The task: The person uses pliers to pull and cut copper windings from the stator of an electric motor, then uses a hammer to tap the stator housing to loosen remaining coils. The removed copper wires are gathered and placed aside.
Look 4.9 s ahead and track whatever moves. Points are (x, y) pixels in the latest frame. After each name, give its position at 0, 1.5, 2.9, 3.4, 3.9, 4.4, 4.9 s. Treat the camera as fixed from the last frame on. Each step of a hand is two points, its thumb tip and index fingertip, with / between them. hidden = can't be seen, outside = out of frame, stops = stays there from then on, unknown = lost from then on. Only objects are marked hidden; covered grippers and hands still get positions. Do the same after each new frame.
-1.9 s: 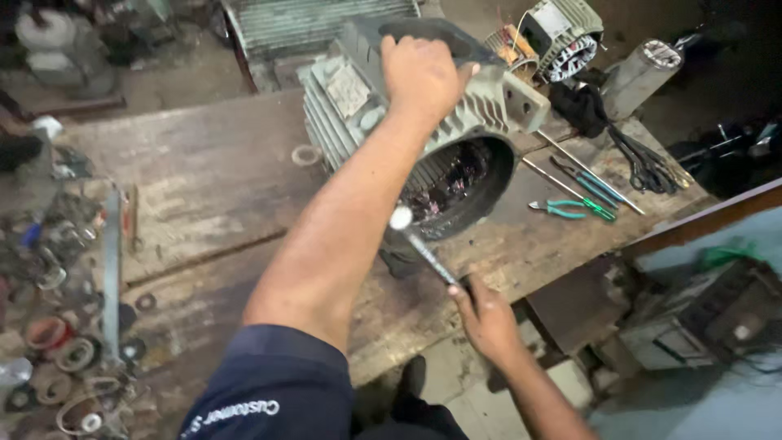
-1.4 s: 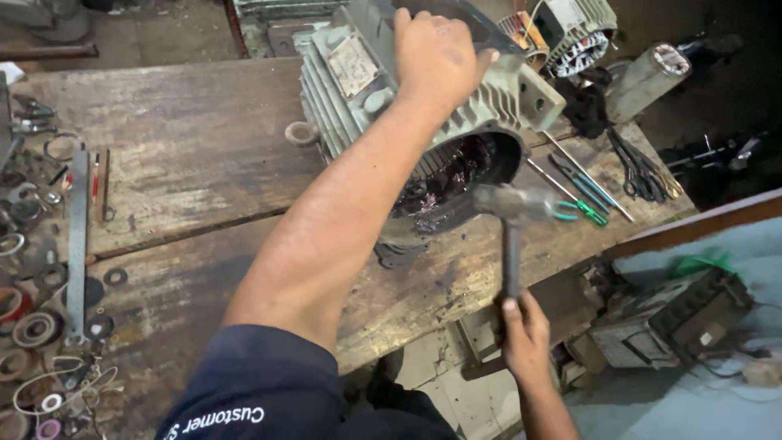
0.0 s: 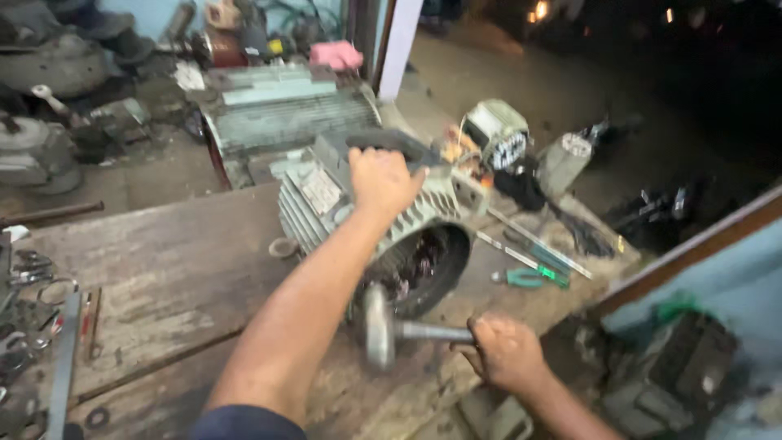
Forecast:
steel hammer: (422, 331) (461, 320) (421, 330) (429, 353) (429, 429) (458, 382) (487, 285)
left hand: (425, 173)/(394, 172) (417, 176)/(386, 171) (427, 175)/(400, 170) (426, 182)/(397, 179) (426, 182)/(397, 180) (414, 179)/(383, 175) (399, 175)/(370, 163)
right hand: (471, 352)/(479, 322) (499, 352)/(508, 340) (484, 334)/(489, 320) (488, 357)/(502, 339) (480, 362)/(479, 353) (507, 372)/(515, 359) (505, 309)/(516, 302)

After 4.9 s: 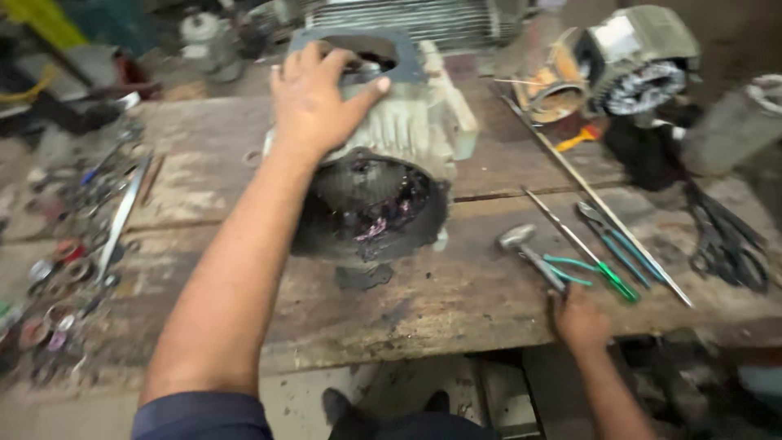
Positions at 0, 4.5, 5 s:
steel hammer: (539, 263) (568, 243) (568, 243)
right hand: (549, 299)/(570, 296) (536, 331)/(551, 324) (543, 336)/(559, 332)

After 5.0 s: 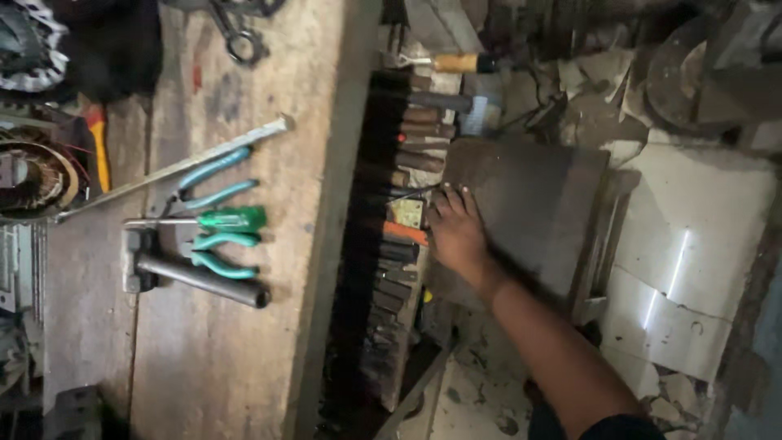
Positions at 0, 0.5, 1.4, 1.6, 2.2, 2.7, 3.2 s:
paintbrush with yellow and red handle: (98, 137) (98, 137) (98, 137) (101, 100) (131, 239) outside hidden
right hand: (429, 224)/(429, 198) (411, 245)/(404, 215) (101, 178)/(95, 149) (105, 141)/(100, 112) (119, 231)/(140, 250) outside outside

